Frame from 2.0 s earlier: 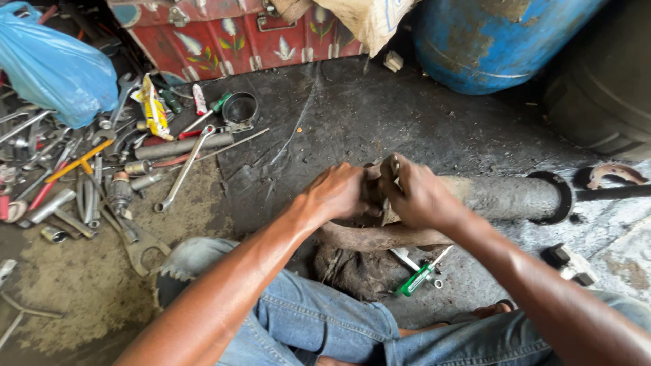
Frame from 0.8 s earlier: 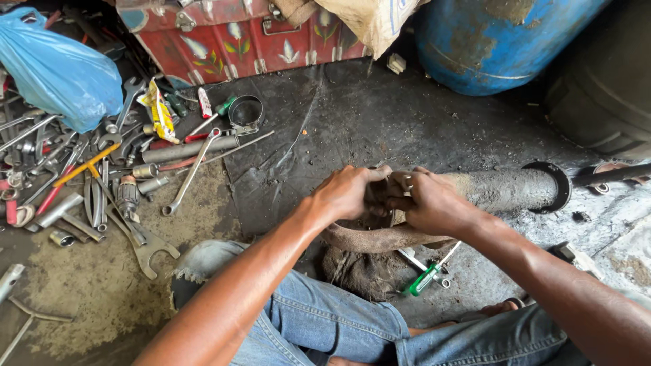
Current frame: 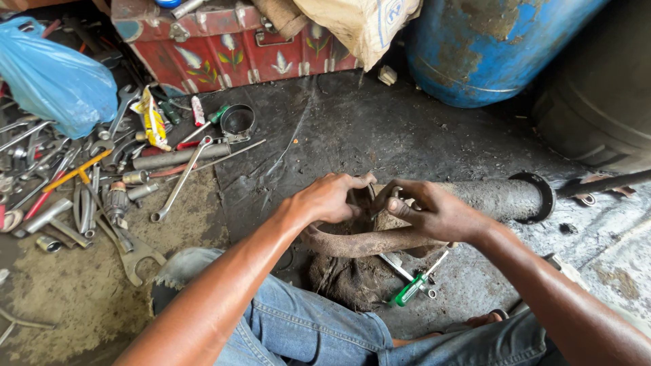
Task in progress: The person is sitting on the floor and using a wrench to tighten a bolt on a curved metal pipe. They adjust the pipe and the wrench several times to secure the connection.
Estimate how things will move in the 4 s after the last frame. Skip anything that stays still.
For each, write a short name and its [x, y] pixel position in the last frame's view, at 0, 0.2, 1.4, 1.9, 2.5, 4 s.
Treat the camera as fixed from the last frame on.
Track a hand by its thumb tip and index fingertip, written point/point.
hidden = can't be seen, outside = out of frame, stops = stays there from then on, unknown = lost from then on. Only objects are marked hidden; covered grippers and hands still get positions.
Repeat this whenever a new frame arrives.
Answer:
rusty curved exhaust pipe with muffler: [458, 197] [452, 195] [439, 202] [436, 203] [439, 202] [464, 197]
long silver ring wrench: [404, 273] [404, 273] [404, 273] [397, 258] [486, 239] [420, 171]
green-handled screwdriver: [418, 281] [418, 281] [418, 281] [427, 304] [481, 281] [481, 281]
left hand: [361, 215]/[373, 181] [366, 209]/[376, 179] [343, 209]/[370, 183] [342, 211]/[371, 181] [346, 206]/[372, 185] [361, 197]/[362, 186]
right hand: [384, 209]/[378, 203] [377, 208]/[383, 198] [449, 279]/[445, 269] [423, 277]/[416, 265] [503, 226]/[492, 221] [418, 147]/[417, 144]

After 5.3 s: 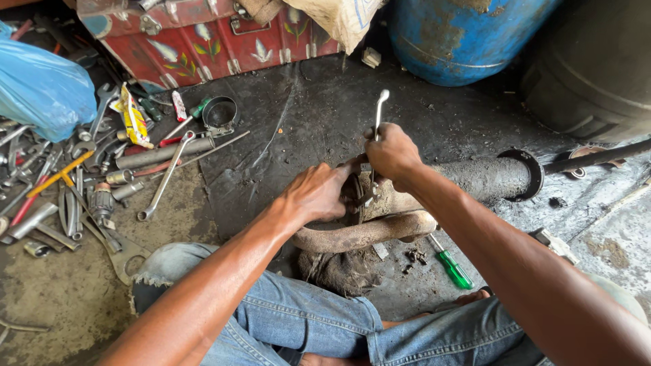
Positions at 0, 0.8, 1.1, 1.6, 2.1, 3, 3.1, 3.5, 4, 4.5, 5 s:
rusty curved exhaust pipe with muffler: [437, 179] [442, 183] [431, 177] [414, 194] [409, 198] [438, 180] [441, 182] [449, 184] [406, 181] [415, 193] [437, 178]
long silver ring wrench: [376, 142] [394, 150] [411, 198] [391, 141] [366, 148] [380, 146] [387, 144] [405, 186] [428, 178] [377, 147] [373, 144]
left hand: [326, 200]/[343, 166] [327, 194]/[343, 170] [331, 194]/[346, 174] [322, 200]/[349, 167] [327, 200]/[346, 164] [325, 202]/[349, 154] [326, 199]/[347, 161] [333, 194]/[344, 173] [320, 201]/[347, 164] stops
right hand: [370, 146]/[369, 144] [381, 159]/[382, 161] [393, 203]/[398, 210] [381, 145]/[382, 139] [360, 147]/[360, 144] [371, 143]/[370, 142] [378, 146]/[376, 145] [387, 194]/[392, 199] [415, 183]/[413, 185] [371, 144]/[369, 135] [367, 146]/[367, 141]

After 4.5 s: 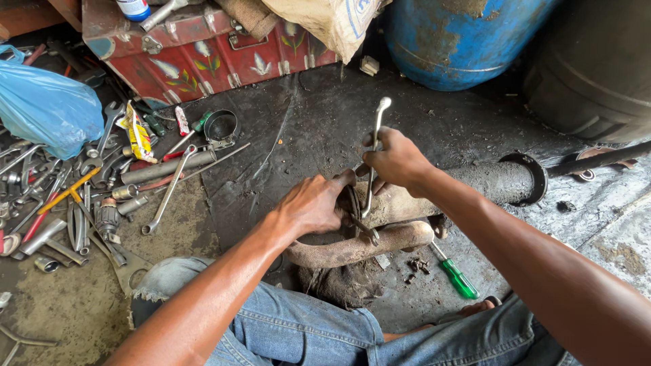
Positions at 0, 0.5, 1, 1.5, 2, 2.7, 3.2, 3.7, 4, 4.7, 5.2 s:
rusty curved exhaust pipe with muffler: [415, 203] [436, 187] [409, 193] [412, 206] [414, 201] [412, 207] [411, 199] [411, 207] [405, 208] [409, 212] [429, 197]
long silver ring wrench: [373, 158] [370, 155] [428, 213] [369, 161] [413, 246] [366, 163] [415, 249] [383, 162] [365, 161] [371, 161] [382, 160]
left hand: [321, 212]/[347, 176] [325, 212]/[349, 173] [321, 217]/[347, 176] [322, 217]/[347, 178] [323, 217]/[347, 187] [326, 215]/[349, 180] [323, 217]/[344, 185] [323, 217]/[347, 176] [327, 214]/[350, 171] [325, 214]/[344, 175] [332, 205]/[342, 185]
right hand: [368, 155]/[366, 146] [364, 157]/[364, 152] [415, 220]/[406, 225] [363, 155]/[361, 150] [400, 235]/[389, 228] [357, 158]/[356, 156] [405, 237]/[400, 243] [374, 155]/[374, 148] [356, 155]/[357, 152] [365, 155]/[363, 159] [374, 165]/[372, 164]

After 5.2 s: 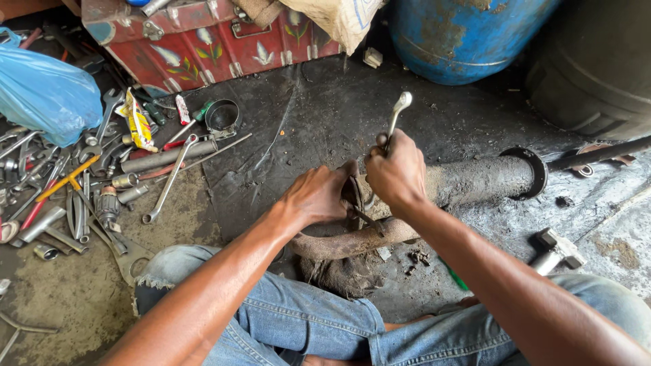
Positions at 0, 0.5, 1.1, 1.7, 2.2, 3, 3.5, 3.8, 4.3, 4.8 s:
rusty curved exhaust pipe with muffler: [433, 186] [445, 186] [411, 182] [432, 175] [433, 178] [429, 171] [392, 185] [424, 168] [440, 171] [406, 191]
long silver ring wrench: [388, 147] [404, 167] [441, 157] [380, 142] [365, 142] [387, 157] [413, 153] [368, 153] [390, 162] [440, 172]
left hand: [336, 193]/[346, 173] [330, 197]/[344, 175] [325, 200]/[346, 171] [324, 202]/[342, 162] [328, 201]/[340, 168] [331, 204]/[332, 182] [321, 212]/[341, 176] [327, 216]/[342, 174] [340, 215]/[337, 193] [339, 225]/[350, 188]
right hand: [379, 152]/[377, 152] [393, 179]/[387, 177] [427, 171]/[422, 165] [373, 113]/[370, 126] [372, 109]/[364, 125] [380, 149]/[389, 156] [424, 113]/[416, 147] [369, 108]/[362, 136] [391, 147]/[398, 158] [464, 128]/[444, 174]

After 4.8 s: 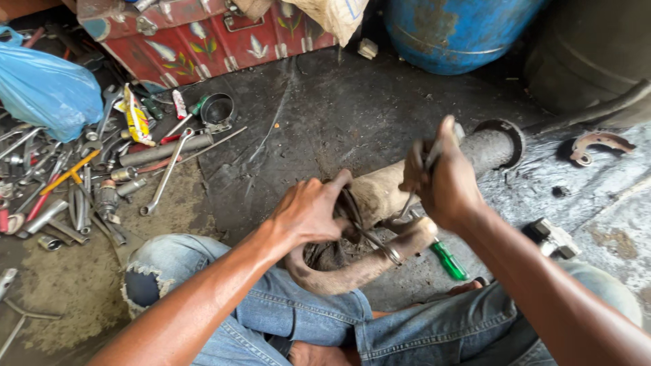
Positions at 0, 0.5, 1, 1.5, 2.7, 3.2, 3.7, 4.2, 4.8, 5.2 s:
rusty curved exhaust pipe with muffler: [397, 187] [393, 188] [381, 199] [405, 180] [375, 195] [379, 194] [384, 197] [406, 173] [412, 183] [386, 200]
long silver ring wrench: [427, 168] [400, 182] [373, 176] [452, 209] [378, 207] [376, 207] [370, 178] [366, 224] [404, 242] [406, 250]
small open-end spanner: [380, 246] [380, 246] [380, 246] [370, 232] [375, 156] [387, 170] hidden hidden [433, 192] [388, 187]
left hand: [330, 222]/[341, 185] [328, 227]/[343, 185] [339, 227]/[344, 188] [346, 238]/[344, 179] [344, 230]/[344, 183] [343, 227]/[348, 186] [342, 222]/[345, 193] [343, 210]/[337, 186] stops
right hand: [451, 123]/[432, 170] [393, 141]/[391, 163] [354, 204]/[354, 184] [386, 230]/[409, 233] [400, 147]/[391, 149] [394, 155]/[385, 170] [370, 121]/[387, 167] [358, 221]/[381, 220] [427, 212]/[434, 196] [385, 181]/[382, 181]

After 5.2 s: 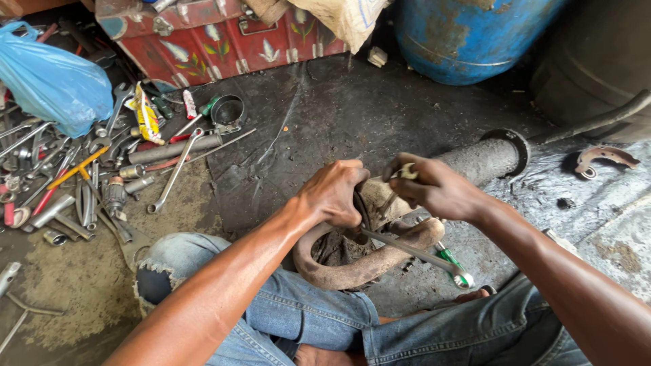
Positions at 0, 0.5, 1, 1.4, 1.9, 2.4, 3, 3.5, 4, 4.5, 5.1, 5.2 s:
rusty curved exhaust pipe with muffler: [395, 201] [420, 179] [419, 181] [393, 195] [442, 168] [412, 178] [395, 187] [446, 166] [447, 162] [411, 177] [400, 190] [404, 192]
small open-end spanner: [399, 188] [387, 210] [392, 225] [395, 183] [370, 186] [381, 226] [401, 193] [374, 196] [376, 202] [388, 222] [386, 189] [383, 189]
left hand: [350, 211]/[352, 197] [347, 207]/[348, 195] [344, 207]/[344, 193] [346, 213]/[349, 193] [344, 207]/[347, 190] [337, 201]/[340, 187] [340, 212]/[346, 190] [340, 213]/[346, 194] [339, 211]/[344, 195] [342, 207]/[345, 191] [341, 216]/[349, 187] [341, 217]/[348, 190]
right hand: [396, 182]/[392, 182] [382, 214]/[389, 208] [413, 243]/[400, 222] [402, 160]/[394, 161] [366, 158]/[363, 162] [387, 229]/[380, 222] [398, 173]/[409, 179] [370, 161]/[384, 187] [369, 171]/[392, 195] [397, 233]/[412, 233] [389, 177]/[398, 186] [383, 175]/[394, 187]

